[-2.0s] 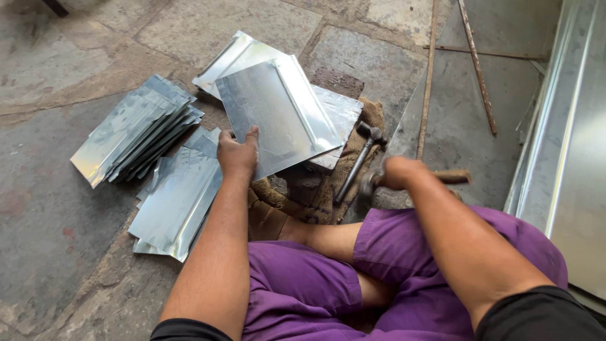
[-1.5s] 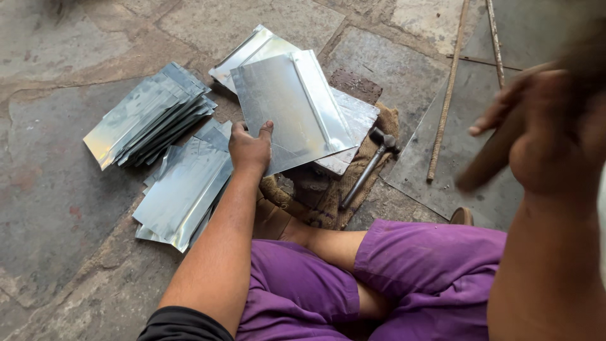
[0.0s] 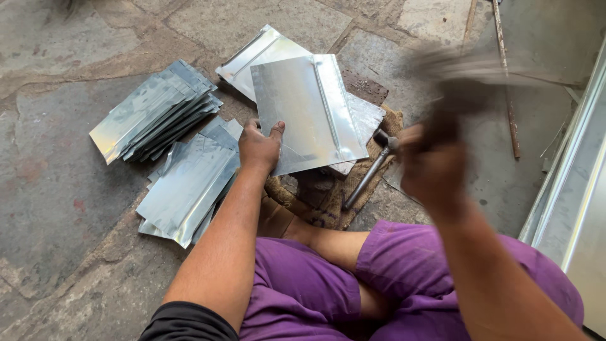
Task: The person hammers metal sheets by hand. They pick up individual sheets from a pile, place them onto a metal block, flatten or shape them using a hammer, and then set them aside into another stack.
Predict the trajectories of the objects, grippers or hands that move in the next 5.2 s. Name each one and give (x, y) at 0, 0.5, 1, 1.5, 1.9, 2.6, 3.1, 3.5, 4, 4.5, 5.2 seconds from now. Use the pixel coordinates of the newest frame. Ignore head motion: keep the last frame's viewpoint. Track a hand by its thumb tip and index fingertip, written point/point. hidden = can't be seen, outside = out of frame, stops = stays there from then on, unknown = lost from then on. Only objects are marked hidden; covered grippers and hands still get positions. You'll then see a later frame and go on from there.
wooden-handled hammer: (450, 109) (514, 89) (465, 113) (432, 116) (374, 139) (387, 123) (367, 141) (504, 97) (555, 77) (459, 88) (533, 83)
shiny ridged metal sheet: (307, 113) (312, 115) (313, 117) (313, 117) (313, 117) (318, 126) (314, 128) (315, 132) (314, 134) (314, 139) (313, 147)
left hand: (282, 123)/(265, 127) (286, 124)/(269, 126) (286, 125)/(269, 127) (287, 125)/(270, 128) (287, 124)/(272, 123) (290, 130)/(274, 127) (292, 131)/(264, 119) (290, 135)/(263, 128) (288, 136)/(263, 129) (286, 136)/(263, 125) (291, 140)/(263, 127)
right hand: (410, 129)/(414, 113) (452, 111)/(476, 89) (432, 145)/(423, 128) (412, 135)/(418, 114) (377, 153)/(386, 139) (383, 144)/(391, 120) (372, 152)/(378, 124) (447, 120)/(461, 95) (496, 110)/(506, 84) (448, 115)/(449, 102) (478, 118)/(481, 98)

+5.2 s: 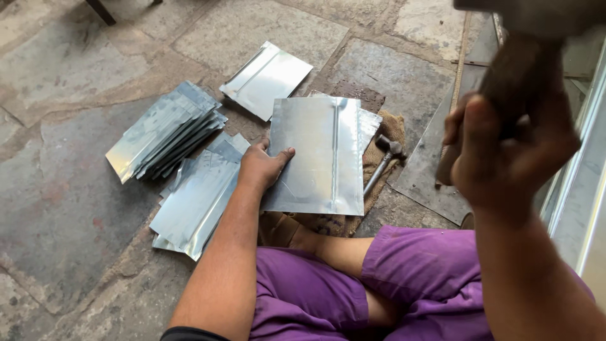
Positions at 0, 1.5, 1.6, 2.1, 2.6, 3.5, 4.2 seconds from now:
wooden-handled hammer: (511, 85) (366, 149) (379, 135) (362, 148) (430, 106) (388, 108) (379, 100)
shiny ridged metal sheet: (314, 156) (313, 165) (312, 167) (313, 170) stops
left hand: (292, 151)/(266, 140) (290, 149)/(263, 127) stops
right hand: (461, 122)/(465, 103) (371, 159)/(372, 127) (378, 153)/(386, 117) (367, 153)/(370, 129) (403, 121)/(414, 86) (383, 129)/(398, 91) (369, 115)/(377, 79)

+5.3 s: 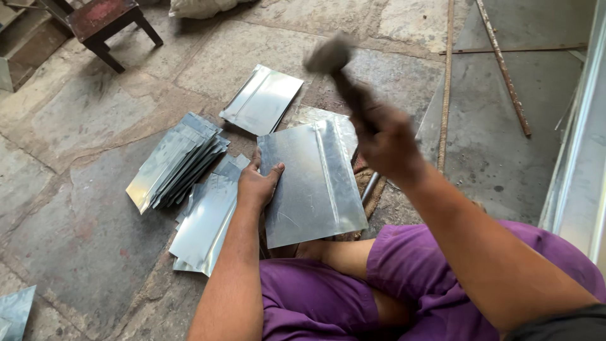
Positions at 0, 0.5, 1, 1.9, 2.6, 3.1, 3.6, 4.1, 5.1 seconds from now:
wooden-handled hammer: (357, 102) (331, 112) (355, 121) (413, 101) (449, 103) (381, 119) (359, 133) (349, 147) (342, 155)
shiny ridged metal sheet: (310, 183) (310, 184) (307, 182) (307, 147) (292, 138) (290, 138) (295, 142) (300, 144) (301, 145)
left hand: (283, 164)/(256, 149) (282, 165)/(256, 148) (277, 163)/(253, 157) (264, 172)/(267, 155) (280, 149)/(259, 154) (279, 150)/(259, 154) (282, 153)/(263, 157) (285, 156)/(266, 156) (286, 157)/(267, 159)
right hand: (350, 110)/(351, 103) (336, 125)/(339, 112) (359, 140)/(364, 109) (401, 104)/(405, 83) (402, 125)/(421, 100) (366, 143)/(373, 102) (356, 153)/(358, 114) (351, 160)/(351, 125) (345, 161)/(343, 134)

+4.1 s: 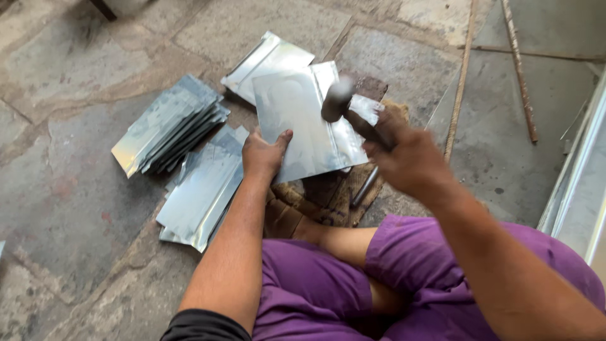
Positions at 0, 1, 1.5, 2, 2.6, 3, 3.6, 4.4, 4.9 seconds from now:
wooden-handled hammer: (366, 130) (357, 137) (361, 125) (392, 105) (370, 115) (419, 79) (416, 85) (363, 127) (356, 131)
shiny ridged metal sheet: (308, 122) (309, 123) (311, 125) (313, 127) (314, 128) (314, 131) (315, 136) (312, 152) (314, 153)
left hand: (291, 132)/(271, 131) (293, 134)/(271, 134) (293, 135)/(270, 136) (295, 136)/(271, 135) (296, 138)/(264, 125) (293, 135)/(261, 124) (292, 132)/(260, 117) (292, 142)/(260, 122) (291, 143)/(259, 123)
right hand: (367, 144)/(372, 107) (360, 144)/(362, 115) (367, 145)/(370, 113) (376, 121)/(373, 87) (366, 131)/(369, 105) (396, 103)/(416, 65) (391, 109)/(406, 69) (362, 137)/(365, 111) (357, 136)/(361, 115)

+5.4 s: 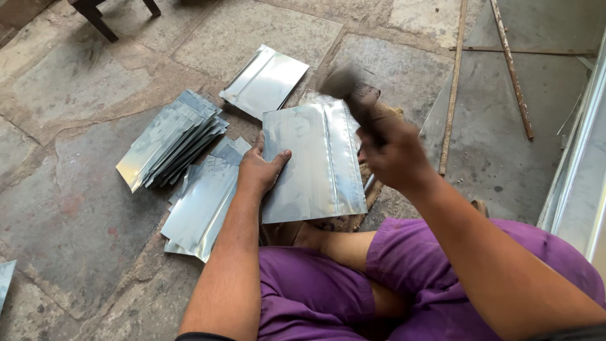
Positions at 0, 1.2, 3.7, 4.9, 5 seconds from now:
wooden-handled hammer: (365, 118) (353, 117) (360, 144) stops
shiny ridged metal sheet: (312, 162) (312, 166) (259, 83) stops
left hand: (289, 153)/(258, 134) (290, 154)/(259, 134) (171, 236)/(183, 246) (196, 217)/(202, 229) (194, 213)/(202, 225)
right hand: (355, 132)/(357, 105) (352, 126)/(357, 115) (377, 157)/(383, 148) (410, 163)/(411, 152) (410, 162)/(411, 150)

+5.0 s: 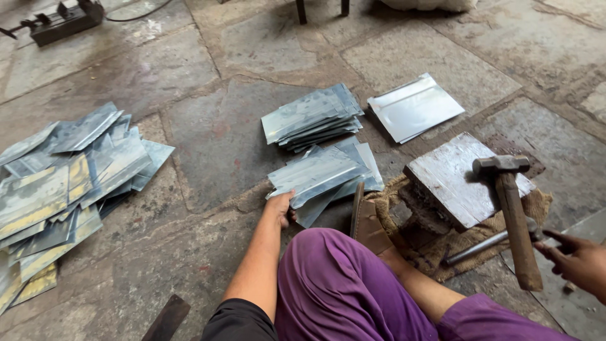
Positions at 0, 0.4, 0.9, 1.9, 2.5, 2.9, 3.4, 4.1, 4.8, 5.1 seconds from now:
wooden-handled hammer: (512, 212) (512, 212) (514, 214) outside outside outside (548, 223) (546, 236) outside outside
shiny ridged metal sheet: (315, 174) (319, 168) (375, 122) (453, 162) (463, 164) (455, 167) (439, 175) (434, 177) (421, 154) (422, 154)
left hand: (299, 183)/(298, 196) (302, 172)/(302, 179) (357, 134)/(359, 147) (426, 194)/(417, 208) (432, 150)/(404, 152) (427, 162)/(394, 150) (414, 170)/(393, 155) (420, 166)/(391, 155) (404, 146)/(380, 130) (405, 145)/(378, 128)
right hand: (527, 254)/(533, 244) (530, 249)/(537, 236) (521, 216)/(508, 236) (598, 231)/(599, 242) outside/(598, 248) (570, 231)/(565, 236) (505, 234)/(522, 232) (496, 237)/(516, 226) outside (568, 224)/(567, 227)

